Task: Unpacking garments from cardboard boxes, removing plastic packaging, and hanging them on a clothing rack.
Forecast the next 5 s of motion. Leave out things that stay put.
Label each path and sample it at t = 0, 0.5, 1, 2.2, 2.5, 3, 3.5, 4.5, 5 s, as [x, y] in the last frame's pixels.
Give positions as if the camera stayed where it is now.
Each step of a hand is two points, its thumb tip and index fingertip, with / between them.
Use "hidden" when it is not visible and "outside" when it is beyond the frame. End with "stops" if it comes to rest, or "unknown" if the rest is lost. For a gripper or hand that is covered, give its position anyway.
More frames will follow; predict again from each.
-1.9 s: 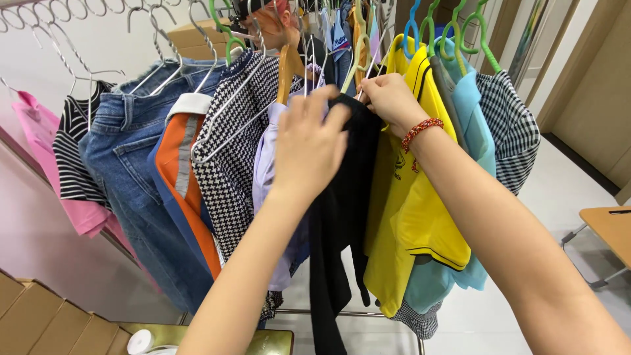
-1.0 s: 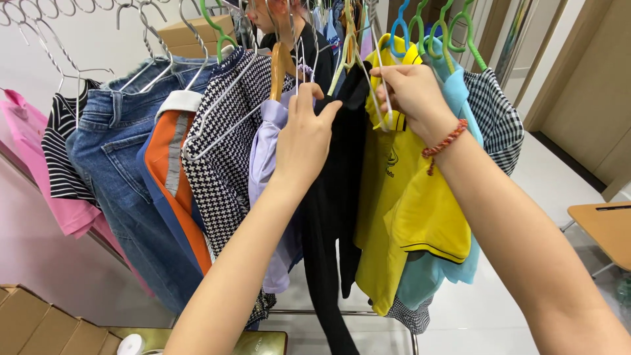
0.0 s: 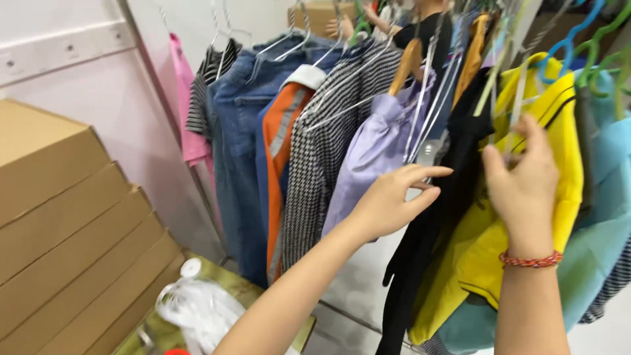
white wire hanger: [516, 110] [532, 108] hidden hidden hidden hidden hidden hidden hidden
left hand: [433, 194]/[450, 174] [479, 194]/[496, 165] [373, 219]/[383, 202] outside outside unknown
right hand: [491, 149]/[521, 115] [528, 150]/[530, 121] [401, 150]/[402, 123] outside outside outside outside outside outside

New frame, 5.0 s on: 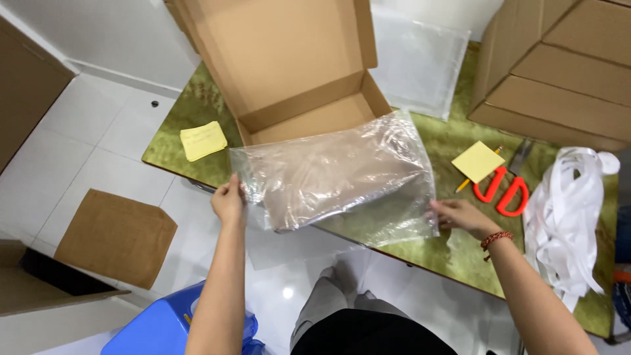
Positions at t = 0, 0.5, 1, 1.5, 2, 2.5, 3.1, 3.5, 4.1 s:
clear plastic zip bag: [335, 187] [326, 195] [322, 210] [306, 210] [298, 213] [298, 216] [332, 182] [307, 207] [319, 200]
left hand: [238, 175]/[240, 182] [392, 200]/[389, 196] [417, 190]/[421, 189] [402, 170]/[404, 171] [398, 171]/[395, 172] [402, 167]/[399, 172] [329, 142]/[329, 146] [405, 205]/[398, 200] [254, 198]/[247, 188]
right hand: [425, 202]/[431, 206] [443, 205]/[439, 190] [431, 189]/[426, 179] [408, 165]/[406, 163] [400, 168]/[395, 168] [405, 166]/[398, 164] [440, 153]/[442, 151] [438, 135]/[410, 160] [401, 180]/[410, 166]

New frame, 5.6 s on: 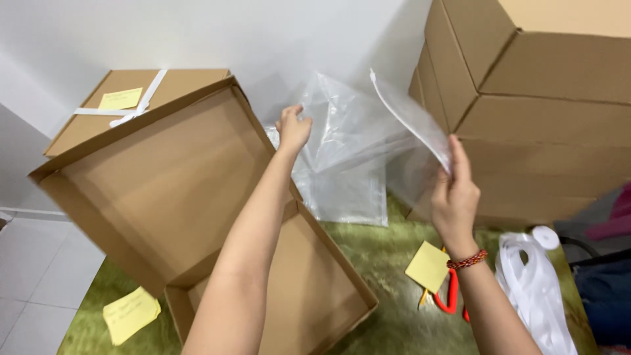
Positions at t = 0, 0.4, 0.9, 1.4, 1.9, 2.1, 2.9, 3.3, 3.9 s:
clear plastic zip bag: [370, 133] [337, 151] [331, 167] [337, 166] [311, 201] stops
plain cardboard mailer box: [217, 237] [217, 237] [217, 237] [217, 237] [241, 244] [247, 248] [284, 300] [272, 302] [259, 298]
left hand: [310, 119]/[302, 108] [305, 128]/[294, 114] [345, 228]/[337, 207] [331, 232]/[335, 221] [210, 338]/[203, 322] [218, 344]/[200, 335] outside/[159, 340] outside outside
right hand: [445, 169]/[456, 135] [389, 176]/[389, 171] [389, 193]/[388, 179] [349, 210]/[353, 194] [283, 160]/[290, 165] [293, 164]/[301, 177] [364, 225]/[364, 201] [381, 271]/[375, 280] [362, 288]/[356, 291]

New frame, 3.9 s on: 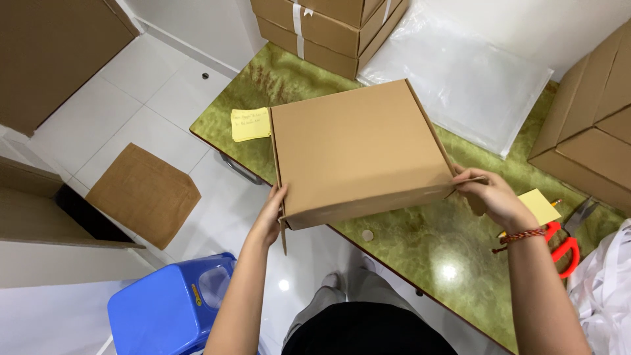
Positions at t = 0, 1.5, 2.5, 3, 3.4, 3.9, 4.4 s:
plain cardboard mailer box: [363, 153] [381, 94] [389, 89] [397, 90] [388, 94] [384, 109] outside
left hand: [287, 184]/[287, 178] [246, 76]/[247, 64] [254, 73]/[244, 70] [257, 71]/[254, 63] [279, 90]/[274, 73] [274, 96]/[265, 77] [359, 80]/[314, 29]
right hand: [460, 187]/[453, 187] [516, 60]/[514, 32] [522, 57]/[515, 31] [564, 30]/[515, 30] [497, 86]/[501, 64] [497, 115]/[515, 90] outside

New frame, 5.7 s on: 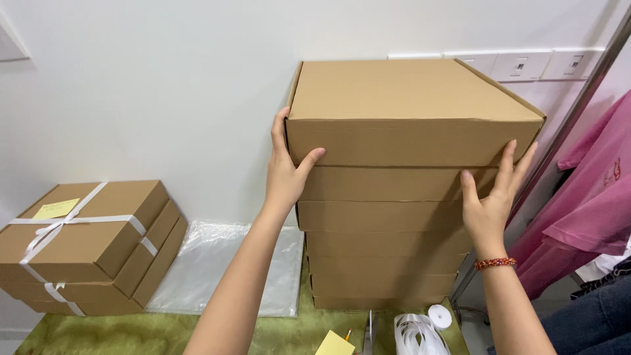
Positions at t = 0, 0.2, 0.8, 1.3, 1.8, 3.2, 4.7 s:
plain cardboard mailer box: [409, 113] [410, 111] [330, 122] hidden hidden hidden hidden
ribbon-tied cardboard box: [79, 229] [79, 229] [79, 229] [79, 229] [79, 229] [176, 280] outside
yellow handwritten sticky note: [56, 209] [56, 209] [56, 209] [56, 209] [56, 209] [56, 209] outside
left hand: [321, 148]/[284, 108] [321, 142]/[285, 104] [221, 342]/[214, 328] outside outside/[57, 345] outside outside
right hand: [466, 173]/[514, 141] [456, 177]/[505, 150] [283, 281]/[287, 248] [141, 284]/[142, 281] [142, 257]/[144, 275] [247, 317]/[255, 318] outside

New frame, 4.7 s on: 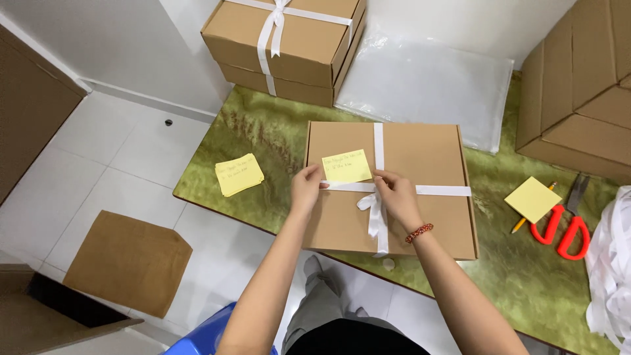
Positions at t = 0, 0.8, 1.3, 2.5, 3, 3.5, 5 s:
yellow handwritten sticky note: [346, 167] [348, 170] [315, 158] [248, 183] [243, 180] [240, 172] [240, 172]
left hand: [320, 170]/[317, 167] [325, 166]/[325, 165] [285, 159]/[286, 157] [228, 178]/[222, 183] [227, 178]/[221, 184] [241, 170]/[233, 172] [324, 201]/[318, 205]
right hand: [376, 179]/[374, 171] [366, 172]/[370, 166] [322, 141]/[327, 140] [261, 174]/[266, 175] [250, 167]/[263, 167] [271, 151]/[270, 141] [447, 188]/[447, 189]

